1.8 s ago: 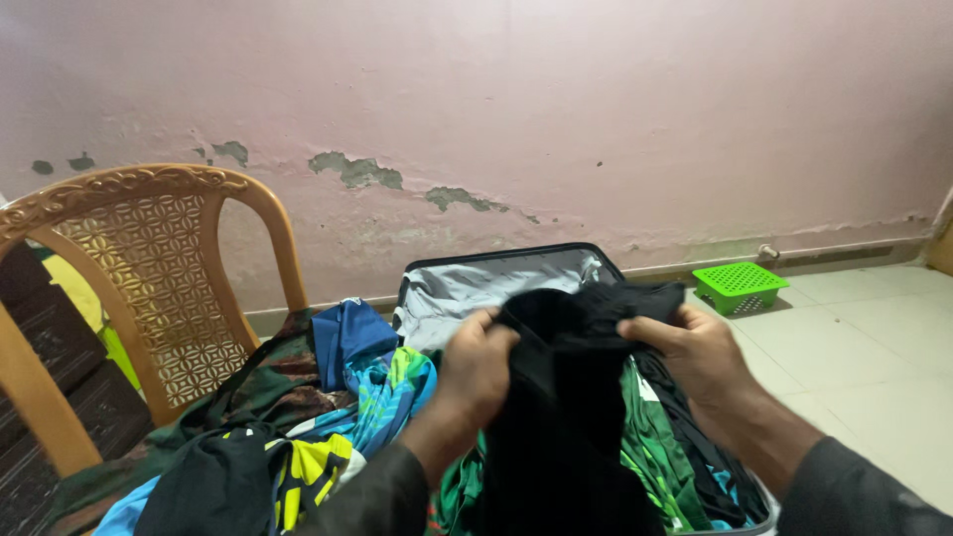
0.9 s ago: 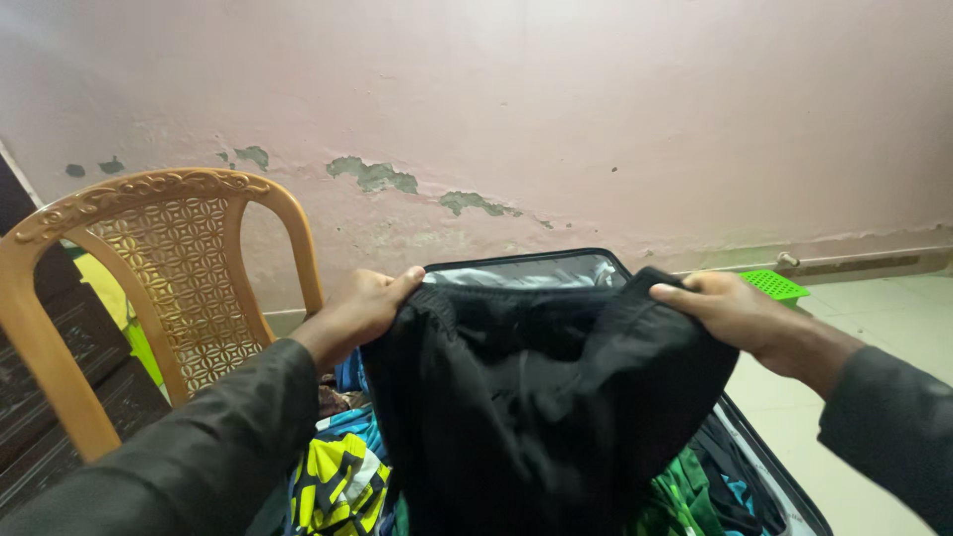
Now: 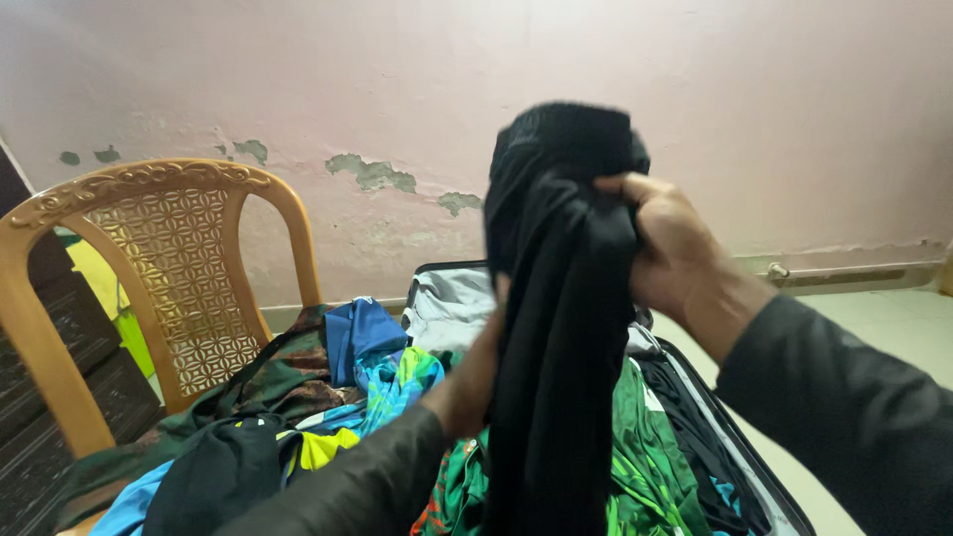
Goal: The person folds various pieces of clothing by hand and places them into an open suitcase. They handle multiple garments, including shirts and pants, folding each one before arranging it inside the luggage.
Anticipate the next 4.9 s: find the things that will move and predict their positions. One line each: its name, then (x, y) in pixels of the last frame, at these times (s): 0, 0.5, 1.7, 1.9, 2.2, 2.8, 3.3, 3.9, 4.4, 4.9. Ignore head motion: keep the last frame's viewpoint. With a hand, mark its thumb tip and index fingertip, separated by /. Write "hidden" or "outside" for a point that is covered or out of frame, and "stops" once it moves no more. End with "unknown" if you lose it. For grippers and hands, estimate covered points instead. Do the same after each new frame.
black pants: (561, 320) (604, 425) outside outside outside hidden hidden hidden hidden hidden
black, white and yellow polo jersey: (246, 473) (246, 473) hidden hidden hidden (299, 475) (279, 462) (366, 444) (416, 449) (478, 381)
left hand: (503, 281)/(573, 310) (591, 417)/(612, 414) outside outside outside (314, 435)/(268, 397) (290, 485)/(256, 459) (325, 398)/(365, 407) (334, 383)/(366, 383) (417, 315)/(468, 329)
right hand: (607, 179)/(572, 192) (679, 299)/(641, 304) outside outside outside (381, 442)/(385, 406) (328, 477)/(327, 466) (362, 397)/(344, 405) (451, 361)/(416, 388) (551, 322)/(522, 340)

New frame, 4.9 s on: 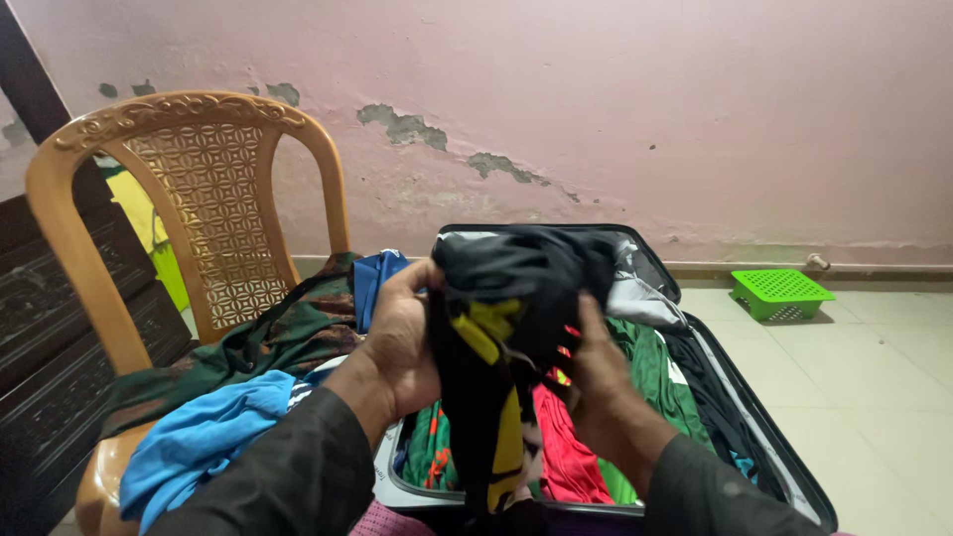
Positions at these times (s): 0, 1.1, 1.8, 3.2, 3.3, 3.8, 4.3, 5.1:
black, white and yellow polo jersey: (503, 342) (592, 388) (616, 350) (569, 349) (572, 350) (566, 348) (600, 367) (518, 378)
left hand: (448, 269)/(499, 287) (521, 259)/(538, 265) (544, 254)/(519, 215) (504, 216)/(498, 243) (500, 235)/(496, 250) (576, 172)/(586, 184) (593, 370)/(606, 360) (493, 205)/(518, 222)
right hand: (582, 289)/(547, 307) (682, 310)/(676, 322) (645, 243)/(618, 240) (672, 217)/(650, 251) (675, 220)/(649, 253) (596, 243)/(575, 229) (669, 254)/(647, 266) (539, 314)/(490, 346)

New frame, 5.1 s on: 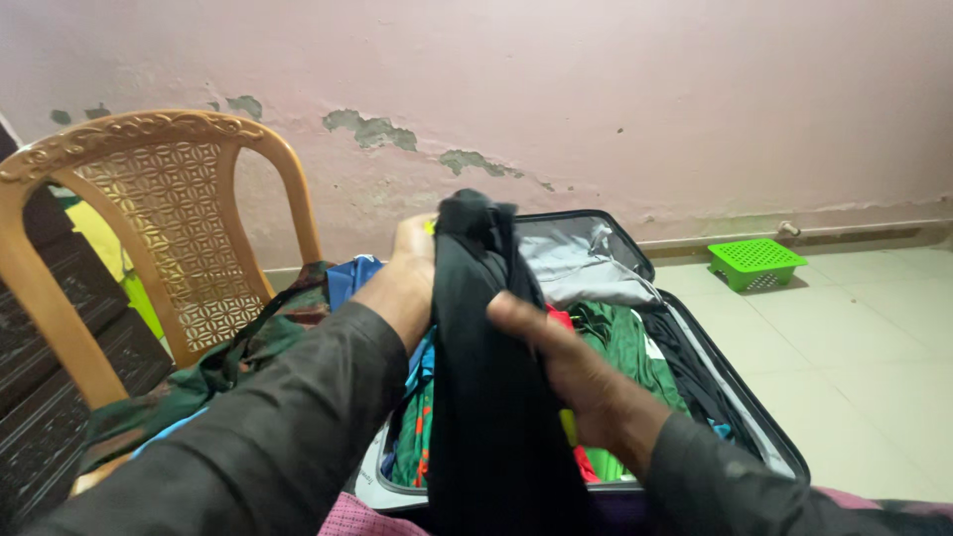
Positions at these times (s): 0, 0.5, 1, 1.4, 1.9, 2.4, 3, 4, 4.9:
black, white and yellow polo jersey: (491, 372) (472, 455) (506, 368) (636, 360) (647, 380) (583, 380) (541, 384) (548, 396) (552, 408)
left hand: (459, 203)/(484, 218) (445, 369)/(458, 412) (544, 373)/(547, 371) (654, 377)/(650, 381) (657, 452)/(631, 434) (585, 340)/(611, 373) (533, 434)/(502, 361) (542, 485)/(542, 487) (547, 487)/(543, 500)
right hand: (499, 306)/(458, 342) (480, 432)/(481, 433) (529, 340)/(537, 343) (628, 309)/(651, 295) (646, 393)/(680, 352) (582, 333)/(586, 332) (540, 351)/(547, 320) (542, 334)/(554, 304) (546, 338)/(561, 349)

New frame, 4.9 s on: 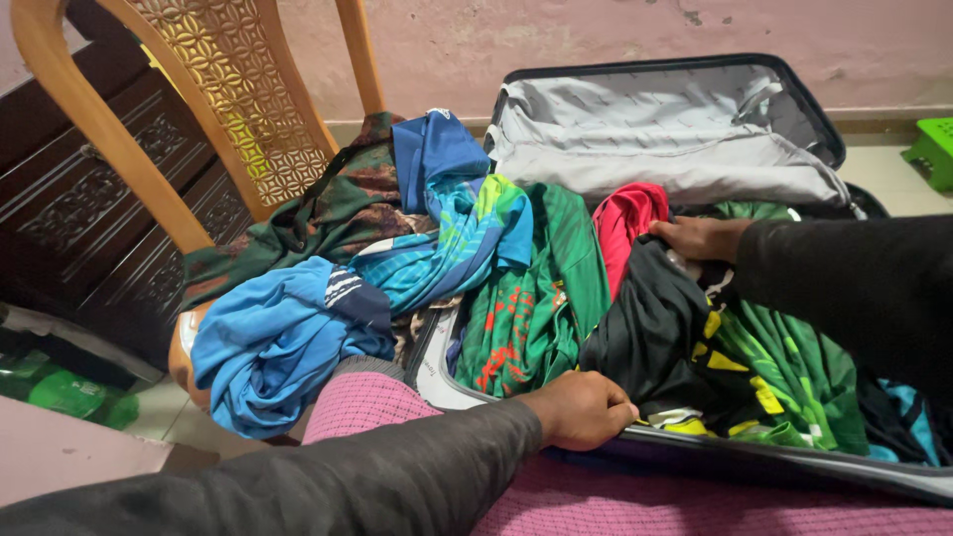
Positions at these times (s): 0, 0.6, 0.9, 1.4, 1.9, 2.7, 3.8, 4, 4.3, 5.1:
blue and lime green jersey: (454, 223) (454, 223) (415, 201) (505, 317) (666, 280) (725, 322) (891, 196) outside (644, 348) (483, 325)
left hand: (635, 415)/(626, 423) (481, 263)/(431, 216) (396, 208)/(388, 200) (545, 199)/(571, 217) (577, 77)/(636, 73) outside/(666, 48) outside (823, 395)/(814, 336) (671, 76)/(683, 36) (461, 72)/(481, 73)
right hand: (654, 226)/(669, 240) (594, 265)/(597, 246) (548, 266)/(536, 265) (587, 147)/(551, 171) (899, 97)/(801, 96) (889, 139)/(781, 188) outside outside (924, 1)/(884, 42) (492, 357)/(489, 247)

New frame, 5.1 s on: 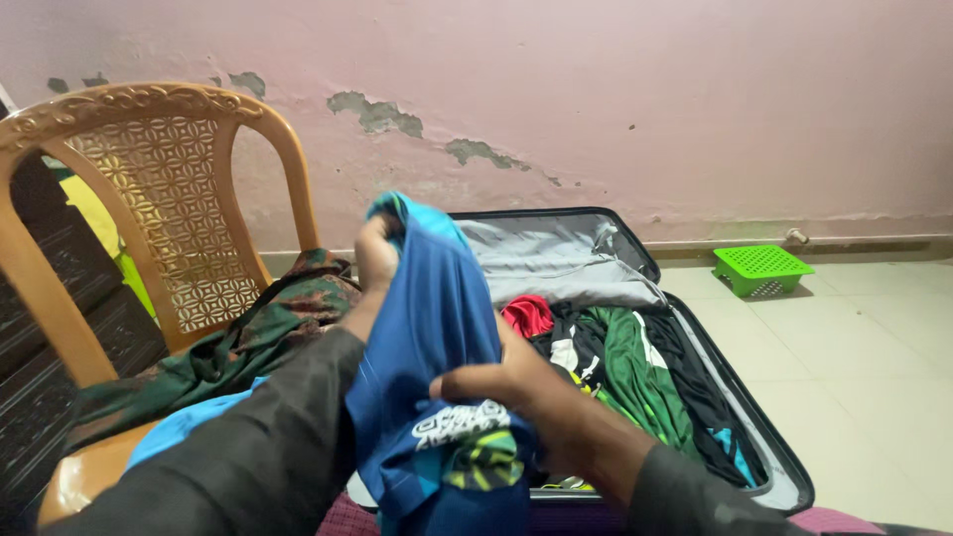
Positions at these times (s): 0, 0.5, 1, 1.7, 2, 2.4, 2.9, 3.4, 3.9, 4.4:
blue and lime green jersey: (435, 365) (454, 400) (417, 364) (408, 383) (413, 392) (414, 388) (394, 402) stops
light blue and navy jersey: (186, 424) (186, 424) (186, 424) (186, 424) (186, 424) (186, 424) (186, 424) (186, 424) (186, 424) (237, 465)
beige striped garment: (352, 357) (352, 357) (352, 357) (352, 357) (352, 357) (352, 357) (352, 357) (333, 377) (220, 320) (238, 394)
left hand: (399, 221)/(414, 222) (426, 370)/(433, 390) (393, 406)/(388, 396) (451, 458)/(432, 420) (439, 482)/(444, 469) (446, 468)/(441, 447) (405, 405)/(378, 361) (374, 367)/(361, 332) (202, 273)/(194, 283) (277, 414)/(247, 413)
right hand: (440, 389)/(431, 330) (486, 377)/(509, 335) (430, 355)/(479, 312) (426, 385)/(418, 353) (418, 392)/(413, 363) (438, 393)/(424, 361) (488, 427)/(485, 401) (452, 464)/(446, 441) (389, 422)/(384, 405) (381, 453)/(377, 439)

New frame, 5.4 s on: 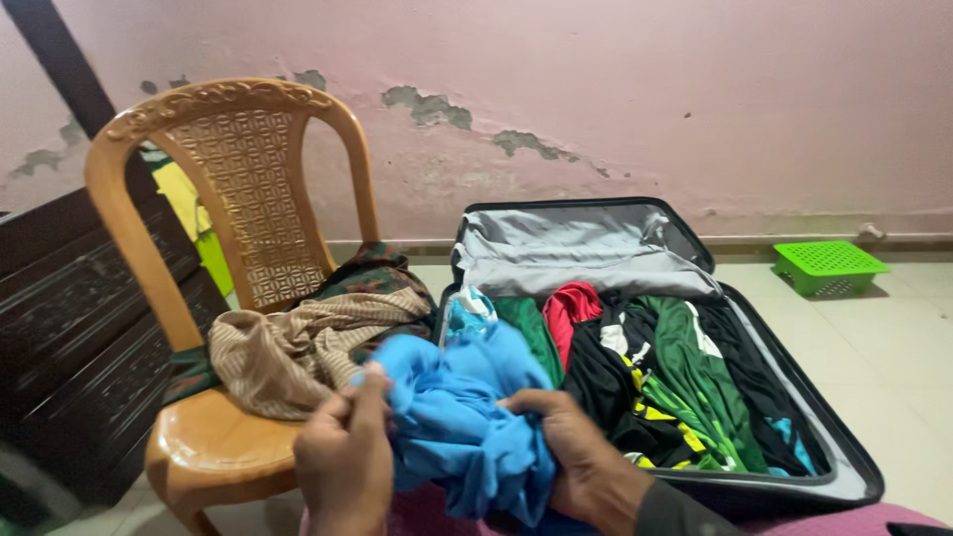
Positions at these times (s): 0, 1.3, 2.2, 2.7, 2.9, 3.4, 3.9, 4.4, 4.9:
light blue and navy jersey: (462, 417) (586, 367) (555, 360) (549, 361) (541, 358) (543, 305) (545, 259) (638, 258) (537, 252)
left hand: (394, 373)/(407, 393) (539, 280)/(559, 293) (471, 264)/(525, 295) (489, 232)/(549, 261) (471, 231)/(535, 252) (461, 158)/(525, 185) (487, 60)/(554, 75) (616, 340)/(615, 307) (569, 130)/(586, 90)
right hand: (498, 404)/(474, 413) (561, 314)/(555, 321) (624, 267)/(596, 275) (577, 275)/(582, 305) (599, 267)/(590, 285) (601, 286)/(572, 289) (539, 222)/(530, 228) (760, 114)/(695, 137) (659, 164)/(626, 148)

